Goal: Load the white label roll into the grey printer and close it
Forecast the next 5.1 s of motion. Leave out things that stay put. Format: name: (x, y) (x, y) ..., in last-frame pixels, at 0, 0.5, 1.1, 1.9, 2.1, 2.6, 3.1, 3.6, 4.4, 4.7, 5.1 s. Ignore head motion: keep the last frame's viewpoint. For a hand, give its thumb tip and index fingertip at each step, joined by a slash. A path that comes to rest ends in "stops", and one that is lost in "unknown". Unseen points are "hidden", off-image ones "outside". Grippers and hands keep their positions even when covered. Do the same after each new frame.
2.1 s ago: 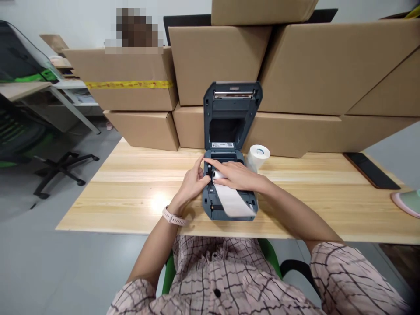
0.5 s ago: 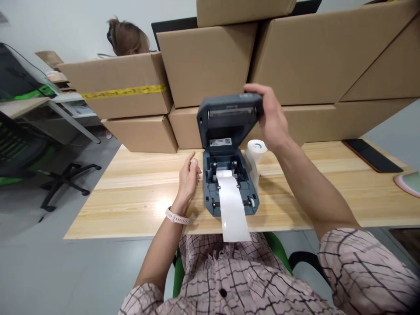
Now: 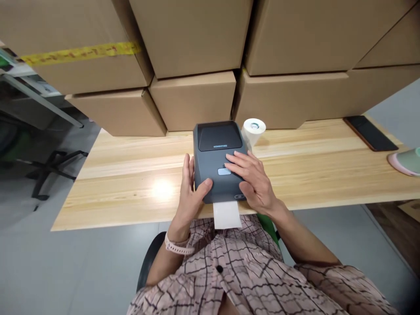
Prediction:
grey label printer with hinged lid: (220, 163) (222, 167) (222, 173) (227, 150) (225, 142) (218, 129) stops
small narrow white label roll: (217, 158) (217, 158) (217, 158) (217, 158) (217, 158) (216, 157) (292, 140) (272, 151) stops
large wide white label roll: (253, 132) (253, 132) (253, 132) (253, 132) (253, 132) (253, 132) (253, 132) (253, 132) (228, 138) (218, 152) (215, 150)
left hand: (211, 178)/(189, 153) (214, 215)/(210, 201) (222, 220)/(224, 218) (205, 156)/(189, 136) (213, 155)/(200, 130) (202, 163)/(196, 127) (204, 163)/(198, 126) (206, 160)/(197, 127) (205, 162)/(197, 127) stops
right hand: (240, 184)/(223, 167) (245, 186)/(222, 175) (224, 189)/(220, 174) (241, 76)/(250, 7) (234, 86)/(234, 42) (220, 157)/(208, 156) (289, 154)/(279, 141) (277, 152)/(267, 137) (235, 151)/(223, 132) (219, 165)/(213, 149) (222, 179)/(209, 170)

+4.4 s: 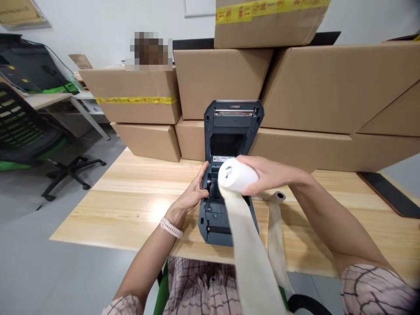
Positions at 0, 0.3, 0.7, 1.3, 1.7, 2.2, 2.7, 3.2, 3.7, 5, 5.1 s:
grey label printer with hinged lid: (228, 166) (228, 166) (228, 166) (228, 166) (228, 166) (228, 166) (232, 193) (228, 197) (228, 198) stops
large wide white label roll: (238, 177) (226, 187) stops
left hand: (213, 195)/(210, 161) (210, 197)/(210, 161) (211, 196)/(210, 161) (234, 229)/(244, 209) (237, 232)/(242, 215) (249, 279)/(259, 245) (194, 256)/(200, 241) (215, 219)/(197, 188) (221, 262)/(223, 252) (198, 236)/(198, 204) (197, 232)/(197, 199)
right hand: (243, 192)/(234, 171) (225, 201)/(221, 183) (228, 219)/(215, 205) (230, 297)/(212, 247) (226, 295)/(207, 247) (293, 127)/(285, 102) (268, 220)/(237, 190) (241, 260)/(230, 215) (235, 253)/(232, 213) (261, 266)/(257, 203) (269, 271)/(261, 199)

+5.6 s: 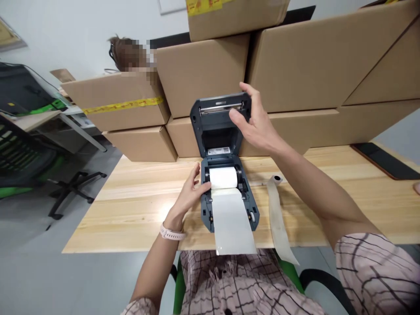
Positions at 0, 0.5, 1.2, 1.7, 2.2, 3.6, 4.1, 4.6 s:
grey label printer with hinged lid: (223, 164) (223, 162) (223, 162) (223, 162) (223, 162) (223, 162) (223, 162) (227, 180)
small narrow white label roll: (276, 179) (276, 179) (276, 179) (276, 179) (299, 179) (223, 185) stops
large wide white label roll: (224, 178) (222, 176) (276, 150) (254, 164) stops
left hand: (212, 179)/(202, 160) (207, 187)/(202, 166) (206, 188)/(205, 166) (205, 189)/(204, 166) (206, 188)/(205, 166) (214, 184)/(206, 167) (213, 182)/(205, 166) (184, 169)/(186, 159)
right hand: (231, 114)/(239, 79) (215, 180)/(202, 155) (275, 165)/(261, 123) (274, 163)/(267, 145) (296, 193)/(270, 183) (228, 230)/(213, 213) (262, 163)/(254, 141) (270, 151)/(239, 133)

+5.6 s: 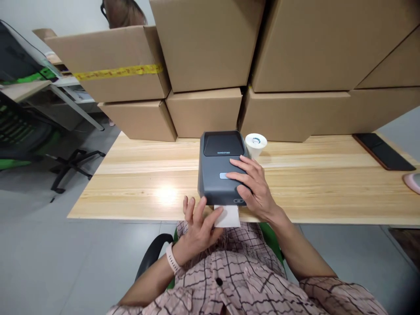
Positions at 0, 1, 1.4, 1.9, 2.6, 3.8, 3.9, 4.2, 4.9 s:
grey label printer with hinged lid: (222, 168) (223, 145) (221, 138) stops
small narrow white label roll: (221, 165) (221, 165) (221, 165) (219, 166) (277, 160) stops
large wide white label roll: (255, 146) (255, 146) (255, 146) (255, 146) (255, 146) (220, 160) stops
left hand: (216, 220)/(221, 213) (208, 153)/(201, 141) (213, 161)/(205, 143) (208, 164)/(193, 139) (207, 164)/(197, 139) (204, 162)/(197, 139) (205, 162)/(197, 139) (205, 161)/(200, 141) (231, 209)/(237, 177)
right hand: (239, 186)/(226, 177) (239, 107)/(238, 62) (224, 133)/(219, 135) (221, 168)/(209, 165) (274, 166)/(267, 156) (217, 173)/(215, 157) (215, 170)/(210, 156) (228, 210)/(216, 185) (251, 225)/(233, 200)

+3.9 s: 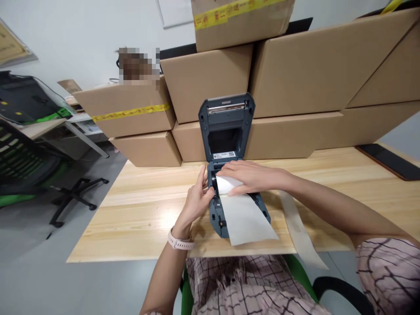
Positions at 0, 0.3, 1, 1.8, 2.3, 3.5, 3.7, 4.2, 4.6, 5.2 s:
grey label printer with hinged lid: (229, 164) (229, 164) (229, 164) (238, 190) (234, 193) (234, 193) (234, 193) (234, 170) (230, 164) (230, 164)
left hand: (214, 187)/(204, 164) (214, 186)/(207, 165) (250, 241)/(251, 203) (213, 237)/(202, 208) (228, 214)/(203, 186) (213, 221)/(207, 196) (212, 224)/(208, 196) (207, 170)/(198, 153) (219, 189)/(209, 167) (213, 193)/(213, 170)
right hand: (227, 196)/(219, 180) (247, 243)/(230, 213) (279, 264)/(252, 232) (277, 234)/(249, 182) (262, 256)/(248, 207) (264, 238)/(257, 183) (268, 248)/(258, 186) (257, 142)/(255, 96) (227, 138)/(233, 94) (242, 196)/(213, 161)

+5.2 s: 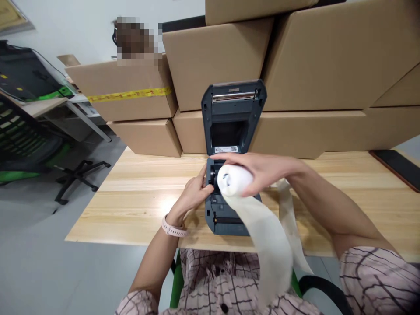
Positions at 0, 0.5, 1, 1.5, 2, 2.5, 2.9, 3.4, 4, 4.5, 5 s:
grey label printer with hinged lid: (231, 157) (231, 157) (231, 157) (231, 157) (231, 157) (231, 157) (231, 157) (231, 157) (236, 180) (233, 189) (232, 187)
small narrow white label roll: (283, 186) (283, 186) (291, 182) (229, 179) (228, 186) stops
large wide white label roll: (234, 180) (275, 156) (270, 161) stops
left hand: (210, 187)/(212, 164) (211, 186)/(210, 163) (210, 187)/(211, 162) (210, 186)/(212, 164) (211, 187)/(213, 164) (221, 184)/(212, 164) (222, 184)/(213, 163) (222, 184)/(213, 162) (194, 165)/(195, 155) (221, 203)/(205, 175) (236, 255)/(236, 243)
right hand: (240, 195)/(213, 155) (271, 164)/(269, 133) (290, 189)/(279, 180) (226, 184)/(213, 165) (229, 198)/(220, 191) (238, 245)/(228, 216) (238, 250)/(228, 218) (254, 224)/(240, 198) (289, 172)/(255, 148) (255, 235)/(235, 202) (248, 231)/(233, 203)

